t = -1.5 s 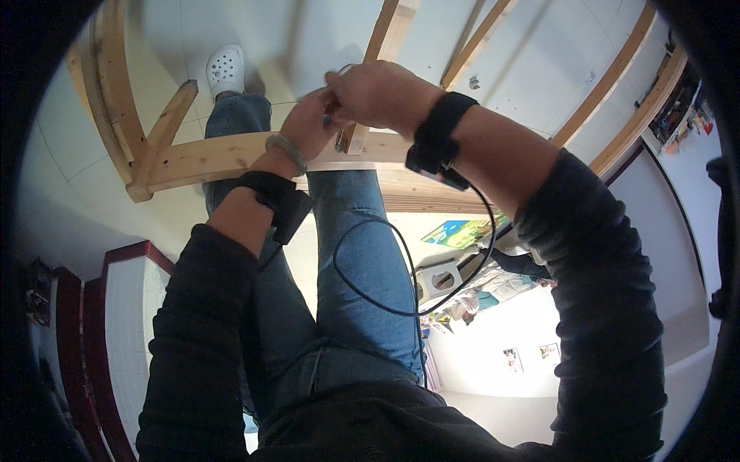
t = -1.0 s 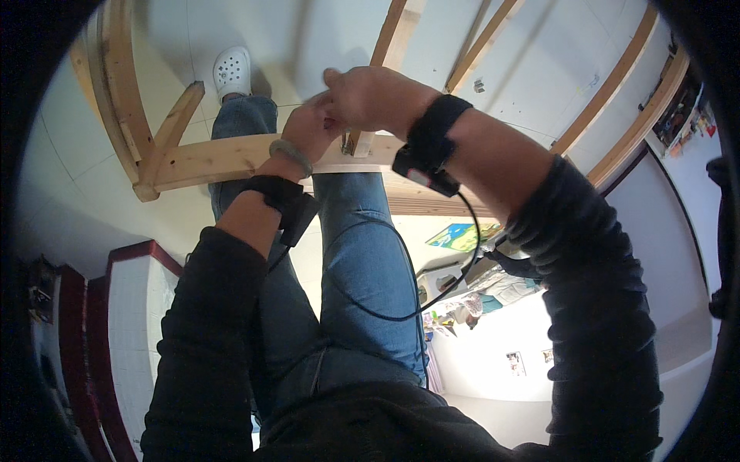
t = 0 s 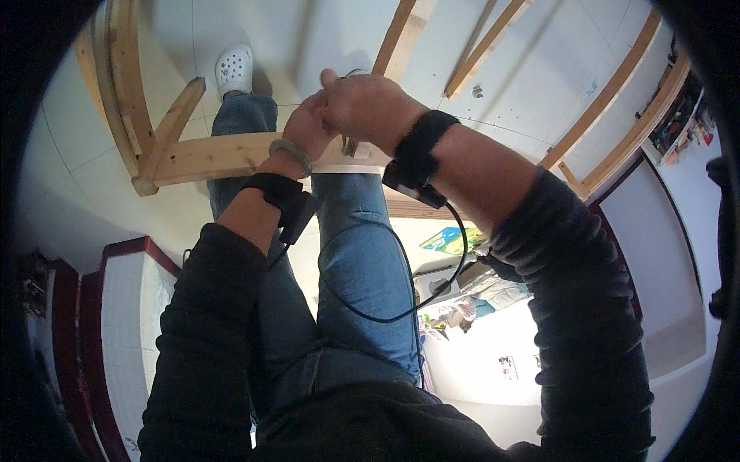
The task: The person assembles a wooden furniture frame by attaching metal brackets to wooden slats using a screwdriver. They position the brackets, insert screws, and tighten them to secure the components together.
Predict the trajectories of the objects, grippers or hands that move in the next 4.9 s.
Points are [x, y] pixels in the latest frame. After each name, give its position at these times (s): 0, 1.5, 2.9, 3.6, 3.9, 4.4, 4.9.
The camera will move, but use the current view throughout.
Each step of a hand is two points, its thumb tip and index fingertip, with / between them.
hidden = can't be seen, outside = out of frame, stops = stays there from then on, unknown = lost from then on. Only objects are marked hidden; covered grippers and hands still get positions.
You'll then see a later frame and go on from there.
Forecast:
yellow and black screwdriver: hidden hidden [333, 121] [383, 119] [406, 107] [418, 105] [405, 111]
long wooden slat: [400, 37] [400, 37] [400, 37] [400, 37] [400, 37] [400, 37] [420, 91]
left hand: [349, 117]/[344, 99] [359, 119]/[354, 100] [350, 130]/[347, 107] [343, 142]/[343, 133] [342, 144]/[340, 137] [333, 132]/[324, 128] [342, 132]/[344, 141]
right hand: [336, 115]/[333, 95] [337, 109]/[343, 96] [334, 122]/[338, 103] [394, 114]/[394, 105] [438, 104]/[430, 102] [389, 114]/[390, 114] [374, 129]/[382, 131]

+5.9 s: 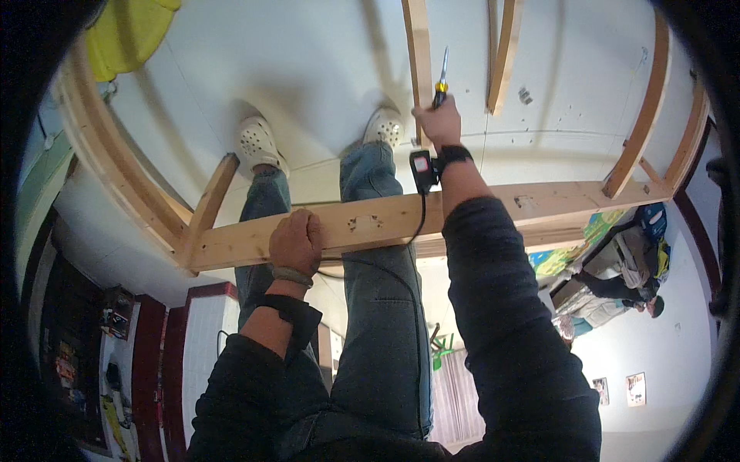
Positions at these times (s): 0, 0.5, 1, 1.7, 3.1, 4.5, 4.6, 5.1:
yellow and black screwdriver: [441, 89] [419, 67] [550, 185] [536, 186] [217, 233] [511, 311] [510, 313] [550, 290]
long wooden slat: [419, 64] [399, 63] outside stops
left hand: [316, 216]/[309, 219] [320, 223]/[313, 228] [367, 171]/[360, 173] [488, 145]/[492, 124] [200, 246]/[192, 233] [332, 212]/[321, 193] [360, 207]/[354, 186] [499, 204]/[497, 179]
right hand: [415, 109]/[437, 106] [410, 81]/[425, 79] [540, 179]/[544, 185] [533, 184]/[539, 183] [223, 244]/[232, 223] [503, 319]/[503, 313] [504, 323]/[503, 317] [546, 303]/[546, 301]

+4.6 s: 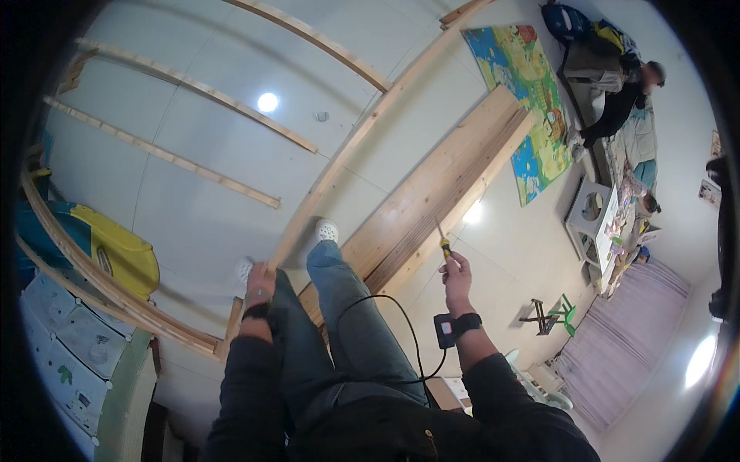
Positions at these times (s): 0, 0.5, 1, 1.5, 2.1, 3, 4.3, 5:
yellow and black screwdriver: [445, 246] [447, 195] [406, 59] [388, 48] [385, 58] [376, 66] [372, 71] [371, 70]
left hand: [268, 272]/[261, 265] [329, 200]/[317, 189] [334, 212]/[321, 196] [315, 223]/[311, 210] [308, 220]/[306, 212] [312, 214]/[310, 210] [314, 219]/[308, 209] [327, 213]/[315, 199]
right hand: [445, 258]/[446, 255] [453, 207]/[458, 206] [412, 49]/[423, 50] [375, 36]/[388, 39] [371, 45]/[383, 49] [361, 54]/[372, 56] [352, 62]/[365, 57] [360, 64]/[358, 60]

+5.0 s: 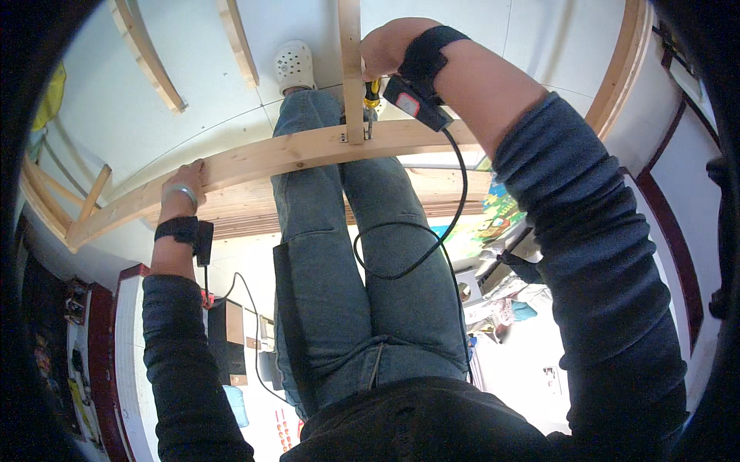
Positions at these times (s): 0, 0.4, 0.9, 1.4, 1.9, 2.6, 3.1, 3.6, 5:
yellow and black screwdriver: [372, 94] [371, 106] [385, 94] [376, 94] [386, 96] [410, 82] [433, 109] [429, 106] [408, 92]
long wooden slat: [351, 67] [351, 67] [351, 67] [351, 67] [355, 79] [240, 58] [303, 1] outside [324, 11]
left hand: [201, 189]/[203, 159] [363, 59]/[369, 28] [386, 96]/[384, 84] [356, 105]/[346, 98] [353, 109]/[346, 106] [263, 121]/[256, 119] [316, 83]/[304, 85] [310, 62]/[297, 67] [317, 156]/[310, 156]
right hand: [370, 74]/[377, 62] [380, 96]/[351, 83] [385, 62]/[394, 53] [375, 79]/[370, 74] [375, 75]/[389, 67] [420, 68]/[430, 69] [445, 117]/[451, 118] [443, 120]/[447, 119] [425, 92]/[432, 95]

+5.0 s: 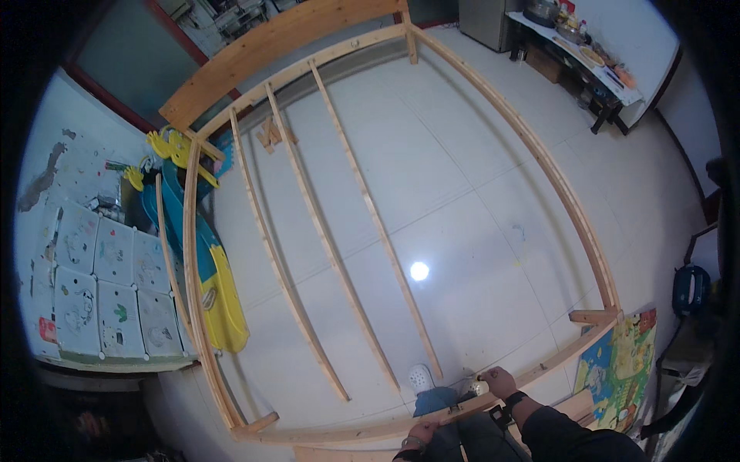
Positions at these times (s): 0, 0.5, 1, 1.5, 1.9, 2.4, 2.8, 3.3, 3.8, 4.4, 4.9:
yellow and black screwdriver: [476, 379] [507, 378] [469, 375] [464, 381] [462, 386] [460, 387] [458, 388] [456, 388] [455, 391] [452, 387] [458, 390]
left hand: [437, 426]/[434, 427] [428, 428]/[428, 429] [426, 411]/[424, 408] [426, 415]/[425, 414] [426, 413]/[424, 412] [428, 406]/[425, 404] [438, 391]/[437, 388] [450, 380]/[454, 366] [459, 385]/[454, 380] [458, 384]/[450, 382] [459, 387]/[456, 386]
right hand: [484, 376]/[491, 374] [507, 381]/[513, 378] [469, 365]/[481, 365] [458, 372]/[468, 368] [457, 375]/[467, 372] [455, 376]/[465, 375] [450, 378]/[460, 375] [447, 377]/[452, 375] stops

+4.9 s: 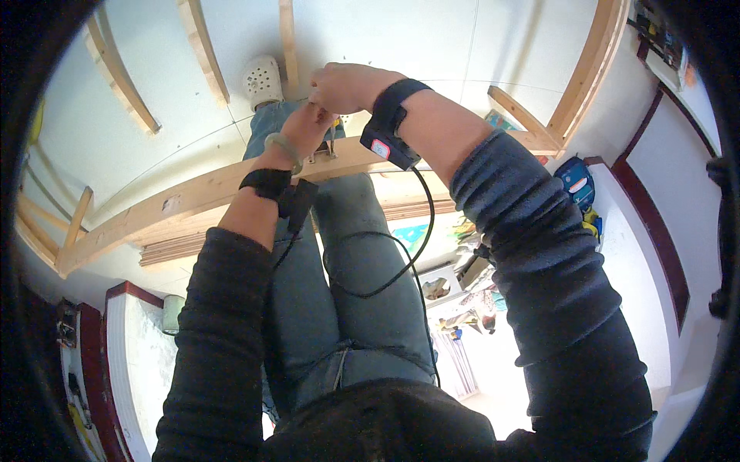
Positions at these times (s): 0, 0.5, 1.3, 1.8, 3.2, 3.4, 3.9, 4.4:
left hand: [334, 115]/[328, 109] [328, 119]/[317, 108] [334, 120]/[327, 104] [335, 119]/[329, 106] [339, 120]/[335, 109] [338, 117]/[333, 105] [348, 118]/[342, 99] [341, 120]/[338, 103]
right hand: [317, 102]/[322, 98] [310, 108]/[309, 95] [314, 101]/[324, 96] [321, 98]/[329, 92] [325, 98]/[328, 96] [326, 92]/[330, 92] [326, 90]/[337, 90] [325, 87]/[331, 82]

